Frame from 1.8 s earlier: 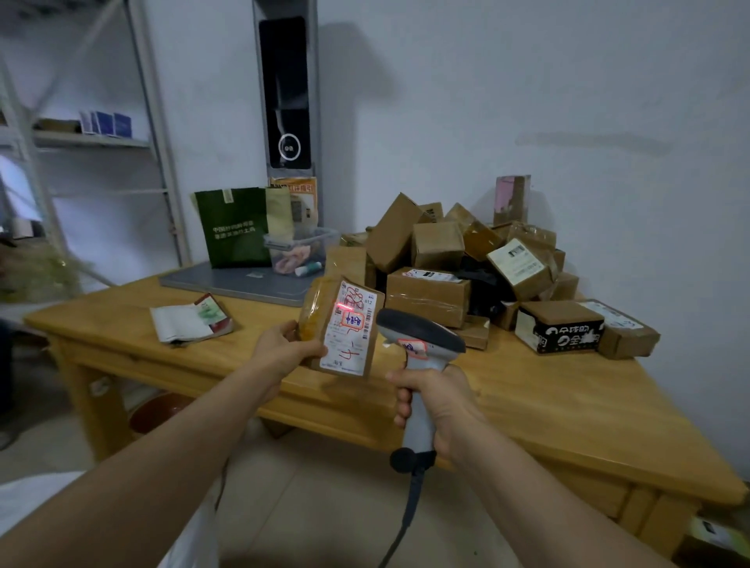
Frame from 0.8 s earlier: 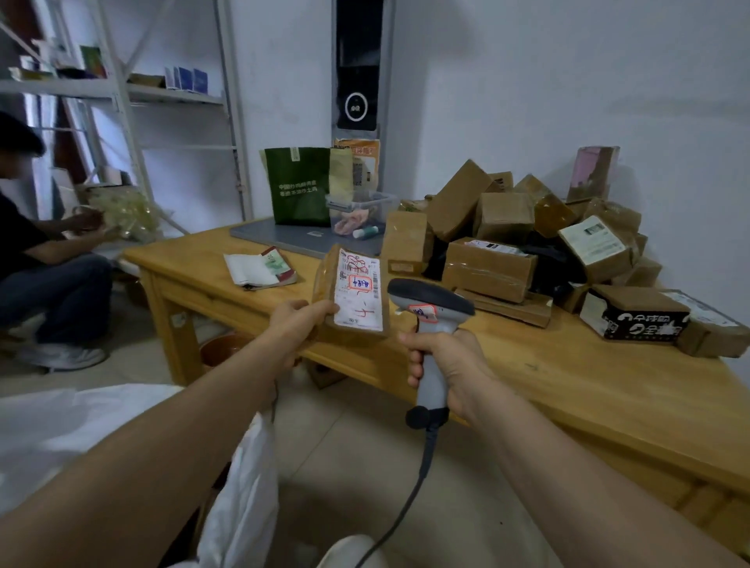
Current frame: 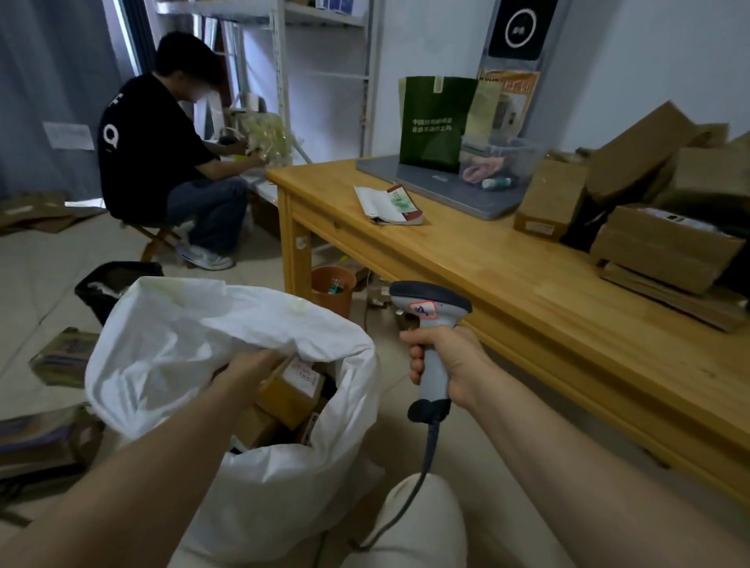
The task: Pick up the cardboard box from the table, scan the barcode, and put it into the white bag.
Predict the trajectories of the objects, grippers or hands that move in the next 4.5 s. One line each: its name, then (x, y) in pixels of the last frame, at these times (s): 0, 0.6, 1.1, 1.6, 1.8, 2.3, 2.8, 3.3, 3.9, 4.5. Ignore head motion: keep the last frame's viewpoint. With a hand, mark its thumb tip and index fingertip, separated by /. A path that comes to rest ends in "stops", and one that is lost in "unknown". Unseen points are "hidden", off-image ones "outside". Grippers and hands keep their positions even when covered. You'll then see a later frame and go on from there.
handheld barcode scanner: (431, 322) (704, 320) outside outside outside (733, 342) (732, 345) (734, 332) (749, 337) (680, 286)
cardboard box with blue handwriting on label: (666, 248) (666, 248) (674, 243) (661, 247) (637, 259) (611, 283) (605, 295) (598, 290) (626, 314) (553, 223)
left hand: (285, 351)/(272, 359) (598, 280)/(563, 250) (650, 213)/(620, 201) (620, 205)/(604, 212) (586, 227)/(574, 225) (555, 266)/(544, 271) (554, 250)/(516, 263) (572, 266)/(561, 220) (604, 294)/(560, 306) (521, 248)/(485, 217)
right hand: (400, 340)/(412, 342) (642, 324)/(661, 328) outside (748, 247)/outside (707, 276)/(714, 283) (674, 331)/(688, 333) (676, 330)/(688, 333) (676, 319)/(665, 322) (695, 334)/(671, 320) (609, 296)/(625, 303)

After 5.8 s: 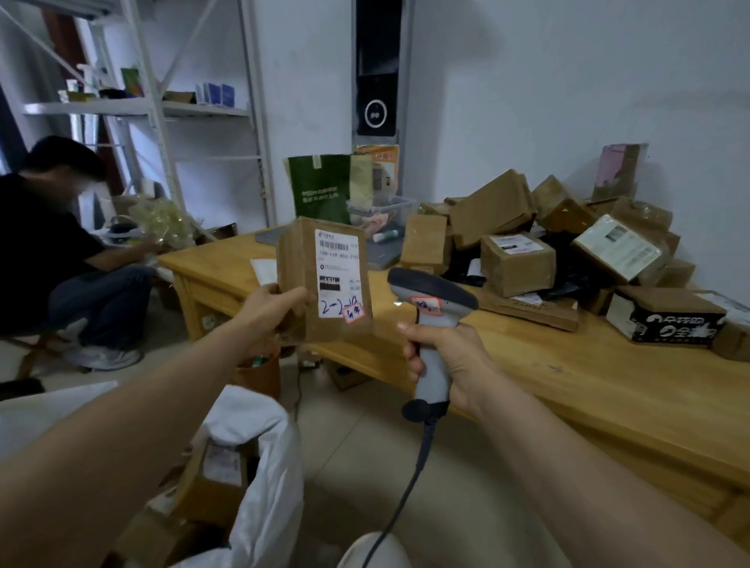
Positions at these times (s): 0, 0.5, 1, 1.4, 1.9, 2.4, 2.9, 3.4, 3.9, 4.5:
handheld barcode scanner: (432, 312) (297, 384) (295, 389) (405, 335) (569, 286) (560, 244) (574, 283) (534, 317) (513, 292) (500, 284)
cardboard box with blue handwriting on label: (325, 280) (218, 372) (114, 461) (131, 434) stops
cube-like cardboard box with 032 label: (518, 263) (518, 263) (518, 263) (518, 263) (518, 263) (508, 265) (503, 293) (441, 289) (419, 282) (407, 277)
right hand: (391, 329)/(405, 335) (260, 413)/(272, 414) (266, 410)/(275, 414) (379, 346)/(384, 352) (535, 295)/(538, 296) (531, 249)/(531, 249) (542, 290)/(537, 286) (493, 324)/(497, 335) (473, 315)/(485, 316) (456, 305)/(468, 307)

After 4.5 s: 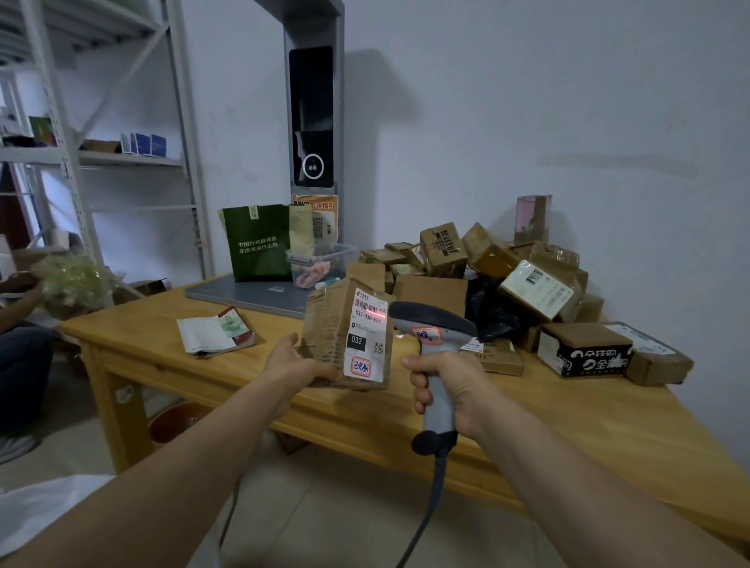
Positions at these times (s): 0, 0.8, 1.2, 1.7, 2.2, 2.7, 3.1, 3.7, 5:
handheld barcode scanner: (436, 340) (300, 398) (187, 481) (175, 536) (181, 547) (193, 560) (211, 562) (235, 503) (434, 293)
cube-like cardboard box with 032 label: (348, 333) (184, 391) outside outside outside outside outside outside outside
left hand: (341, 378)/(298, 335) (165, 409)/(144, 417) outside outside outside/(9, 559) outside outside (179, 527)/(180, 498) (383, 291)/(360, 312)
right hand: (395, 364)/(407, 366) (260, 434)/(273, 433) (150, 536)/(160, 532) outside outside outside outside (209, 505)/(209, 520) (412, 302)/(412, 301)

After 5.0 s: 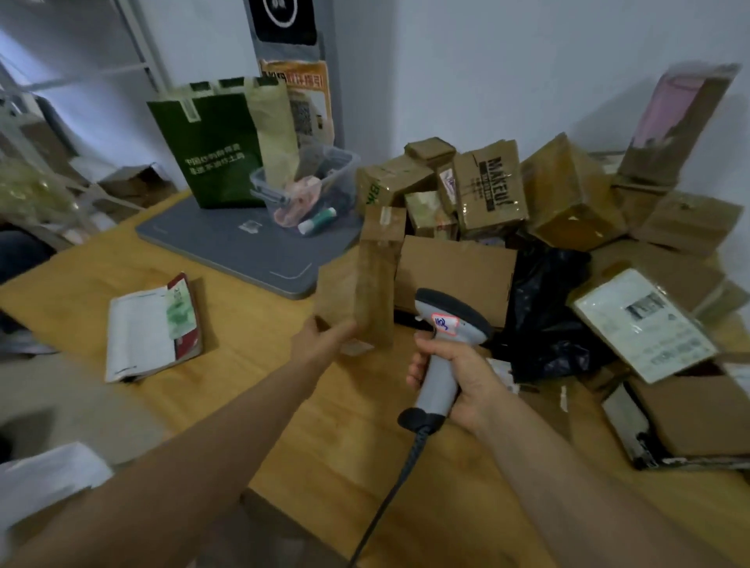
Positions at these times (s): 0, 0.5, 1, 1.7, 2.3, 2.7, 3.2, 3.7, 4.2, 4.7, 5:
handheld barcode scanner: (449, 335) (411, 401) (369, 393) (273, 380) (191, 403) (59, 489) (43, 506) (243, 405) (549, 402) (575, 421) (502, 404)
small oblong cardboard box: (355, 299) (323, 374) (264, 372) (196, 364) (98, 395) outside outside outside stops
thin cardboard box with Happy print: (533, 402) (533, 402) (533, 402) (533, 402) (533, 402) (533, 402) (533, 402) (533, 402) (472, 395) (459, 428) (413, 380)
left hand: (363, 322)/(336, 325) (346, 397)/(301, 354) (256, 422)/(235, 399) (204, 420)/(180, 381) (99, 440)/(94, 425) outside outside (173, 408)/(158, 399) (470, 409)/(470, 375) (465, 430)/(430, 377) (379, 369)/(374, 368)
right hand: (408, 350)/(409, 348) (363, 424)/(376, 420) (321, 430)/(334, 440) (227, 435)/(236, 443) (146, 464)/(154, 467) (17, 563)/(21, 560) (12, 567)/(14, 565) (212, 448)/(220, 443) (504, 424)/(512, 431) (532, 442)/(535, 448) (460, 425)/(466, 436)

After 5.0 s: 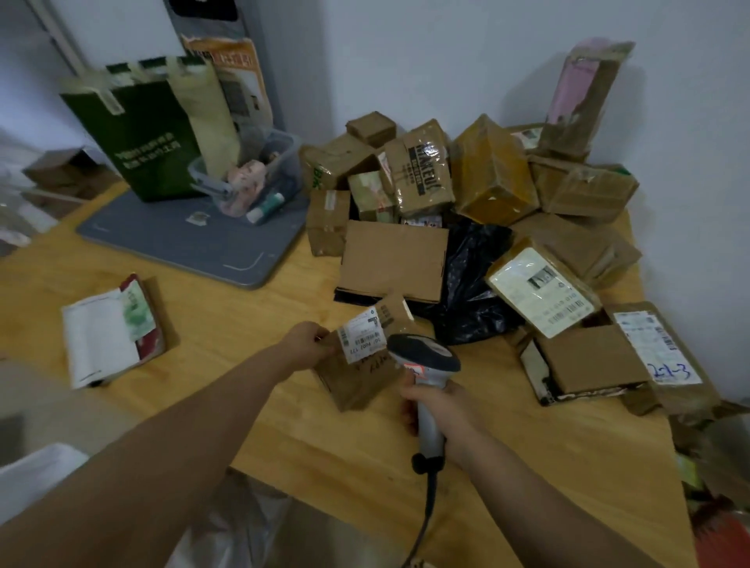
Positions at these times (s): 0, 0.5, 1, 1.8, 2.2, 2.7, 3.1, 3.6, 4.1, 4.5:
handheld barcode scanner: (425, 369) (324, 377) (284, 380) (151, 441) (50, 519) (113, 454) (291, 361) (452, 313) (477, 311) (482, 343)
thin cardboard box with Happy print: (364, 351) (288, 329) (259, 330) (114, 437) (23, 566) outside stops
flat cardboard mailer box: (394, 261) (394, 261) (394, 261) (394, 261) (394, 261) (394, 261) (394, 261) (388, 263) (374, 287) (363, 355)
left hand: (327, 349)/(324, 347) (225, 338)/(231, 334) (181, 350)/(188, 340) outside/(1, 536) outside (23, 494)/(13, 497) (233, 359)/(223, 332) (400, 273)/(406, 226) (402, 282)/(415, 238) (399, 383)/(411, 340)
right hand: (392, 390)/(397, 398) (315, 419)/(320, 423) (277, 422)/(281, 425) (143, 493)/(148, 492) outside (109, 496)/(111, 503) (275, 391)/(276, 399) (424, 326)/(429, 332) (449, 327)/(451, 332) (452, 354)/(458, 363)

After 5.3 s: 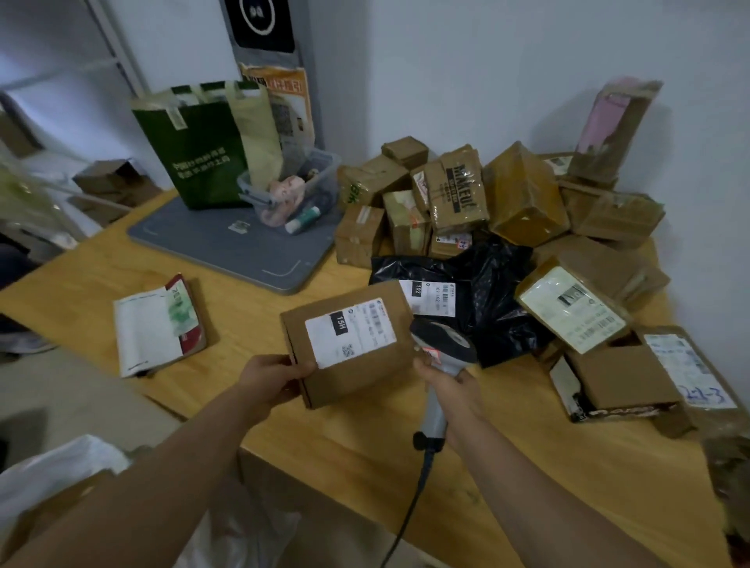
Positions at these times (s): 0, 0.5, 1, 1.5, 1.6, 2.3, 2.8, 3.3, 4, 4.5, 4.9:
handheld barcode scanner: (443, 356) (380, 331) (371, 323) (382, 313) (374, 312) (33, 444) outside outside outside outside outside
flat cardboard mailer box: (350, 341) (304, 297) (296, 295) (285, 315) (280, 333) (58, 482) (49, 522) (61, 509) (5, 489) (25, 515) outside
large white woven bag: (105, 504) (105, 504) (105, 504) (105, 504) (105, 504) (105, 504) (105, 504) outside outside outside outside
left hand: (317, 372)/(307, 369) (283, 348)/(269, 343) (275, 347)/(259, 341) (247, 361)/(239, 359) (232, 383)/(230, 384) outside outside outside outside outside outside
right hand: (413, 363)/(425, 367) (337, 337)/(351, 346) (327, 325)/(337, 334) (341, 319)/(352, 325) (338, 317)/(352, 324) outside/(41, 456) outside/(4, 493) outside/(1, 484) outside outside outside

